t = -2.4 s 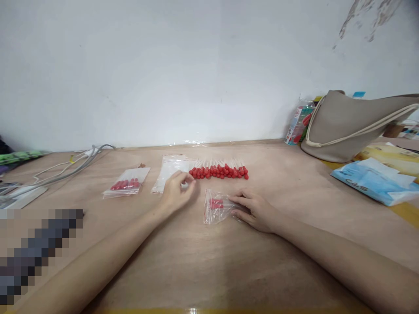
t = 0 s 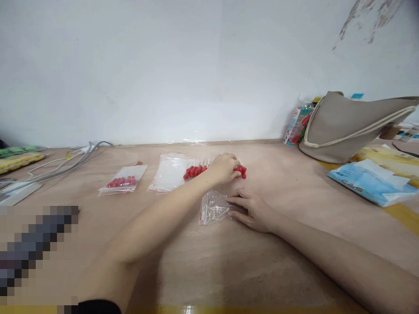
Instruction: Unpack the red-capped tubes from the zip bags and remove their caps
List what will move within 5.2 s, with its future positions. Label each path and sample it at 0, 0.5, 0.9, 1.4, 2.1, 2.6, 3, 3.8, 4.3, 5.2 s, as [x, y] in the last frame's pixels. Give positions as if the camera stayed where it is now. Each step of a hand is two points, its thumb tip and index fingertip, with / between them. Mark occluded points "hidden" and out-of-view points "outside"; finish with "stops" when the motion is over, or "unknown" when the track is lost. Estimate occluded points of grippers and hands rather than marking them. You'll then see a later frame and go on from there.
clear zip bag: [217, 208] [216, 210] [219, 212] [215, 220] [168, 171] stops
clear zip bag: [124, 179] [124, 179] [124, 179] [124, 179] [124, 179] [127, 173] [128, 170] [221, 206] [220, 205] [224, 216]
left hand: [240, 173]/[238, 171] [207, 211]/[203, 185] [205, 223]/[208, 197] [212, 219]/[212, 196] [164, 173]/[160, 167] unknown
right hand: [231, 214]/[223, 201] [232, 221]/[222, 200] [235, 224]/[225, 198] [235, 221]/[221, 207] [236, 212]/[224, 202] [235, 213]/[224, 204] [235, 213]/[224, 204] [235, 203]/[227, 192] [234, 203]/[227, 194] [216, 204]/[209, 206]

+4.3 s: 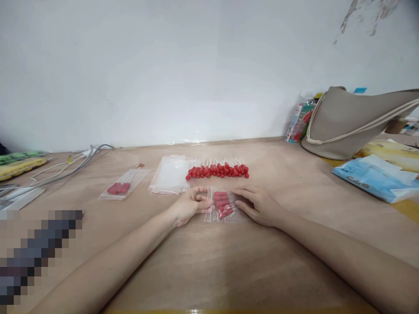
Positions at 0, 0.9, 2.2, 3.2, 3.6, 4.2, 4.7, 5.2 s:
clear zip bag: [225, 206] [229, 217] [231, 217] [233, 202] [235, 203] [229, 201] stops
bunch of red-capped tubes: hidden hidden hidden hidden [224, 199] [212, 199] [158, 156] [182, 172]
left hand: [218, 203]/[210, 192] [224, 214]/[222, 201] [208, 202]/[214, 197] [223, 209]/[230, 193] [225, 212]/[232, 202] [213, 207]/[217, 199] [163, 160]/[163, 155] [187, 175]/[182, 163]
right hand: [238, 203]/[230, 194] [220, 205]/[212, 206] [225, 208]/[222, 211] [244, 204]/[239, 193] stops

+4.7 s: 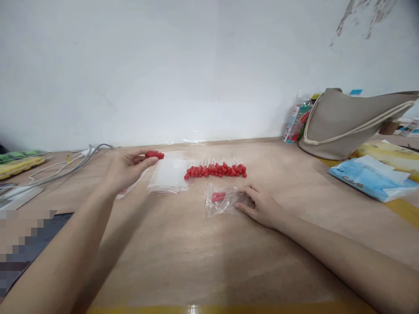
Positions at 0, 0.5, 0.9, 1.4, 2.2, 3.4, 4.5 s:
clear zip bag: [223, 201] [222, 200] [222, 200] [225, 204] [222, 203] [224, 205] [188, 192]
bunch of red-capped tubes: [156, 155] [180, 171] [182, 175] [182, 175] [182, 175] [182, 175] hidden
bunch of red-capped tubes: [219, 197] [219, 197] [219, 197] [219, 200] [165, 157] hidden hidden
left hand: [161, 160]/[162, 155] [185, 174]/[181, 162] [198, 192]/[202, 191] [217, 203]/[214, 202] [167, 159]/[166, 153] [210, 216]/[218, 195] [181, 195]/[183, 191]

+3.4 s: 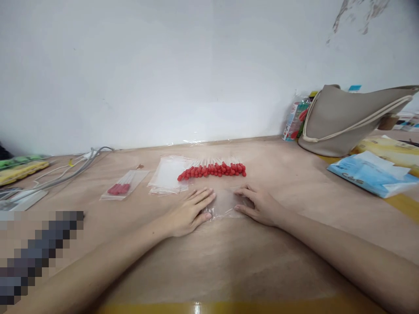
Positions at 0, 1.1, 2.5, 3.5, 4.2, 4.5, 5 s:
clear zip bag: [224, 204] [188, 192] [166, 175] stops
clear zip bag: [124, 185] [124, 185] [223, 200] [228, 210] [229, 207] [230, 207] [231, 217]
left hand: [211, 215]/[218, 195] [181, 195]/[183, 191] [213, 195]/[219, 187] [214, 209]/[209, 195] [214, 203]/[207, 197] [216, 204]/[206, 192] [220, 208]/[213, 193]
right hand: [238, 207]/[233, 195] [241, 208]/[230, 197] [248, 192]/[241, 180] [255, 227]/[234, 193] [253, 225]/[234, 192] [249, 223]/[235, 192] [221, 200]/[214, 203]

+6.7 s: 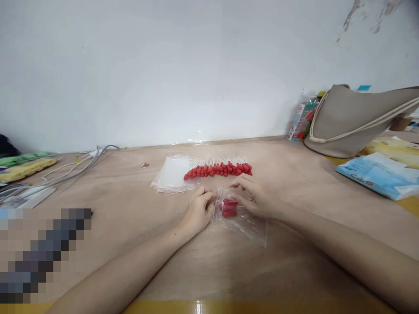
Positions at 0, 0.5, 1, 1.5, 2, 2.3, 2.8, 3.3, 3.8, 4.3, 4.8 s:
clear zip bag: [242, 218] [237, 206] [239, 205] [239, 205] [239, 204] [235, 204] stops
bunch of red-capped tubes: hidden hidden hidden [223, 202] [226, 200] [217, 195] [203, 193] [168, 162] [189, 168] [188, 169] hidden
left hand: [211, 202]/[219, 201] [223, 205]/[229, 198] [232, 211]/[230, 201] [229, 207]/[230, 196] [225, 203]/[229, 196] [217, 199]/[221, 192] [202, 193]/[201, 189] [172, 161]/[172, 154] [191, 165]/[195, 163] [204, 188]/[206, 187] [224, 206]/[220, 206]
right hand: [235, 198]/[231, 192] [249, 206]/[247, 195] [247, 201]/[247, 193] [247, 204]/[245, 193] stops

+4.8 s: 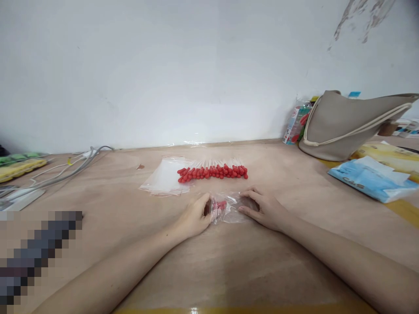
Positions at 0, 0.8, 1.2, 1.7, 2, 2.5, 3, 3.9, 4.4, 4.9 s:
clear zip bag: [228, 208] [226, 208] [226, 207] [230, 209] [229, 210] [221, 210] [177, 220] [167, 180] stops
bunch of red-capped tubes: [220, 206] [170, 154] [213, 165] hidden hidden hidden hidden hidden hidden hidden
left hand: [220, 209]/[215, 209] [172, 158]/[170, 151] [212, 165]/[217, 164] [218, 204]/[225, 193] [215, 223]/[224, 204] [201, 207]/[208, 192] [178, 187]/[182, 186] [171, 162]/[168, 156] [197, 228]/[202, 206] [180, 168]/[177, 169]
right hand: [242, 208]/[239, 197] [242, 208]/[239, 198] [242, 209]/[239, 198] [241, 208]/[239, 198] [241, 210]/[237, 198] [245, 224]/[234, 205] [246, 229]/[232, 211] [245, 229]/[232, 212] [234, 210]/[227, 194] [229, 206]/[223, 193]

